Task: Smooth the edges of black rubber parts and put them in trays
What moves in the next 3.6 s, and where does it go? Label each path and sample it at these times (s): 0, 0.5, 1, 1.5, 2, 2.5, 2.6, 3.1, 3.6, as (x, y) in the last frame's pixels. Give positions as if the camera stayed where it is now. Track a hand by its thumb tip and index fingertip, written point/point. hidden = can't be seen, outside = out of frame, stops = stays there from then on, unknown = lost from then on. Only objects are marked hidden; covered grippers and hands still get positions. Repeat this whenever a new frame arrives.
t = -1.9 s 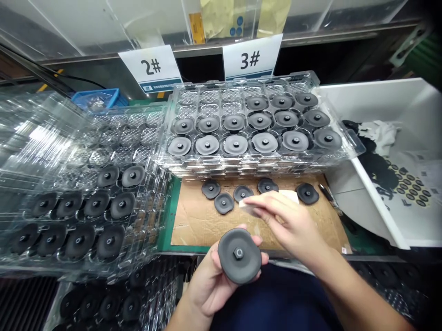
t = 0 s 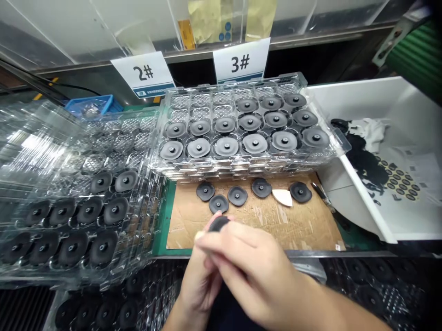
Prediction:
black rubber disc: (220, 230) (228, 246) (237, 243) (244, 241) (289, 240) (279, 259) (278, 262) (259, 263) (109, 270)
cream wedge sponge: (203, 239) (243, 234) (224, 246) (272, 208) stops
left hand: (219, 250)/(219, 219) (221, 264)/(220, 219) unknown
right hand: (227, 252)/(206, 241) (254, 249)/(229, 237) (249, 259)/(225, 264) (279, 212)/(272, 206) (290, 225)/(286, 222) (285, 273)/(275, 258) (288, 278)/(277, 263) (271, 280)/(266, 270) (239, 241)/(239, 249)

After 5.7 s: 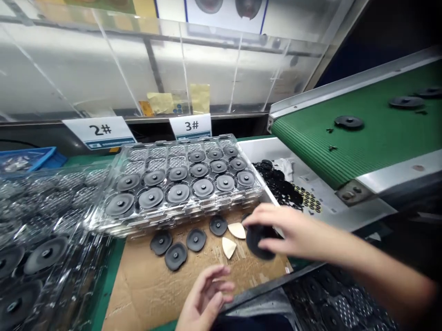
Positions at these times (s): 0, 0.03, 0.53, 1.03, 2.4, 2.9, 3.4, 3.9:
black rubber disc: (261, 239) (255, 255) (193, 296) (163, 286) outside (176, 299) (167, 285) (160, 298)
cream wedge sponge: (228, 247) (228, 247) (228, 247) (218, 253) (171, 289) (210, 266) (191, 277) (150, 299)
left hand: (219, 295)/(220, 263) (219, 295)/(220, 263) (174, 300)/(189, 269) (144, 295)/(160, 267) outside/(205, 302) (148, 312)/(175, 272) (152, 294)/(162, 266) (155, 301)/(164, 268)
right hand: (262, 237)/(243, 221) (256, 253)/(235, 236) (215, 277)/(204, 258) (218, 255)/(216, 246) (187, 285)/(170, 293) (211, 281)/(204, 264) (201, 282)/(196, 279) (154, 303)/(137, 300)

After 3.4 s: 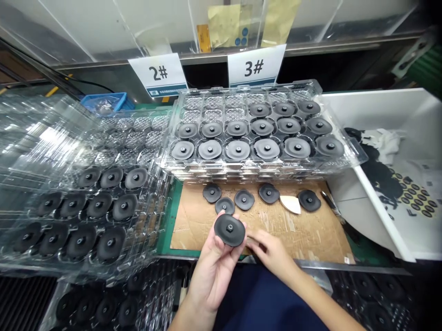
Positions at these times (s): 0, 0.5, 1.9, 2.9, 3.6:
black rubber disc: (229, 230) (227, 239) (210, 224) (222, 234) (226, 234)
cream wedge sponge: (248, 230) (227, 241) (254, 224) (269, 265) (239, 250)
left hand: (218, 233)/(222, 213) (226, 241)/(226, 215) (200, 231)/(198, 208) (214, 245)/(215, 213) (220, 241)/(219, 215)
right hand: (254, 237)/(247, 232) (234, 246)/(217, 237) (251, 228)/(245, 218) (266, 263)/(253, 254) (248, 265)/(230, 258)

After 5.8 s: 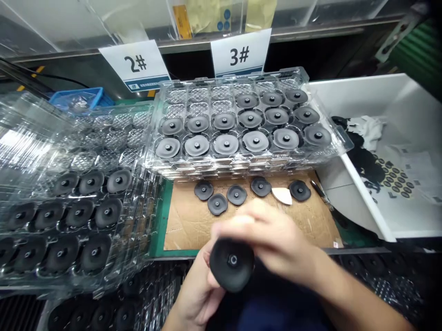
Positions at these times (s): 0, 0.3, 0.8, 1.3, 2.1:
black rubber disc: (232, 263) (222, 257) (227, 263) (222, 252) (241, 239)
cream wedge sponge: (235, 223) (247, 236) (225, 241) (206, 228) (249, 219)
left hand: (237, 267)/(235, 232) (224, 263)/(221, 228) (220, 265)/(230, 227) (222, 258)/(215, 217) (249, 259)/(199, 212)
right hand: (243, 236)/(221, 234) (248, 230)/(240, 228) (232, 255)/(210, 254) (232, 240)/(211, 231) (265, 235)/(259, 215)

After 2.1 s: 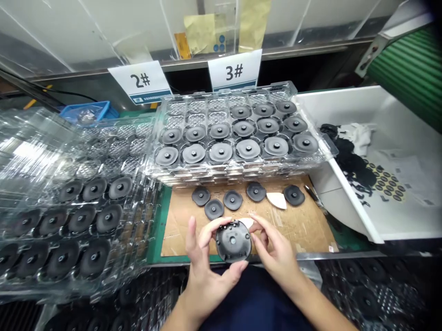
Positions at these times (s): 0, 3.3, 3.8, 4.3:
black rubber disc: (233, 242) (217, 113) stops
black rubber disc: hidden (371, 158) outside outside
right hand: (256, 237)/(250, 218) (354, 177)/(336, 148) outside outside

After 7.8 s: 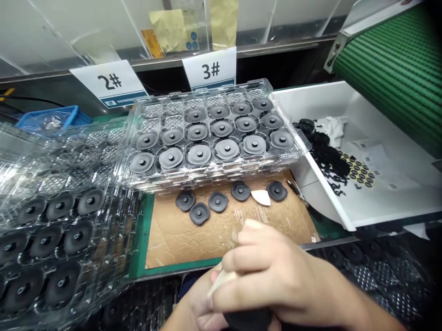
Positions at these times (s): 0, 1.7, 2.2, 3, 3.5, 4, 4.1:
black rubber disc: (247, 317) hidden hidden (218, 235) (212, 243) (228, 259) (222, 254)
cream wedge sponge: (221, 283) (229, 249) (211, 299) (245, 230) (209, 221) (220, 236) (238, 213)
right hand: (239, 286)/(224, 287) (240, 285)/(215, 283) (236, 314)/(210, 312) (246, 230)/(238, 223) (228, 242)/(210, 231) (244, 233)/(220, 238) (247, 212)/(233, 208)

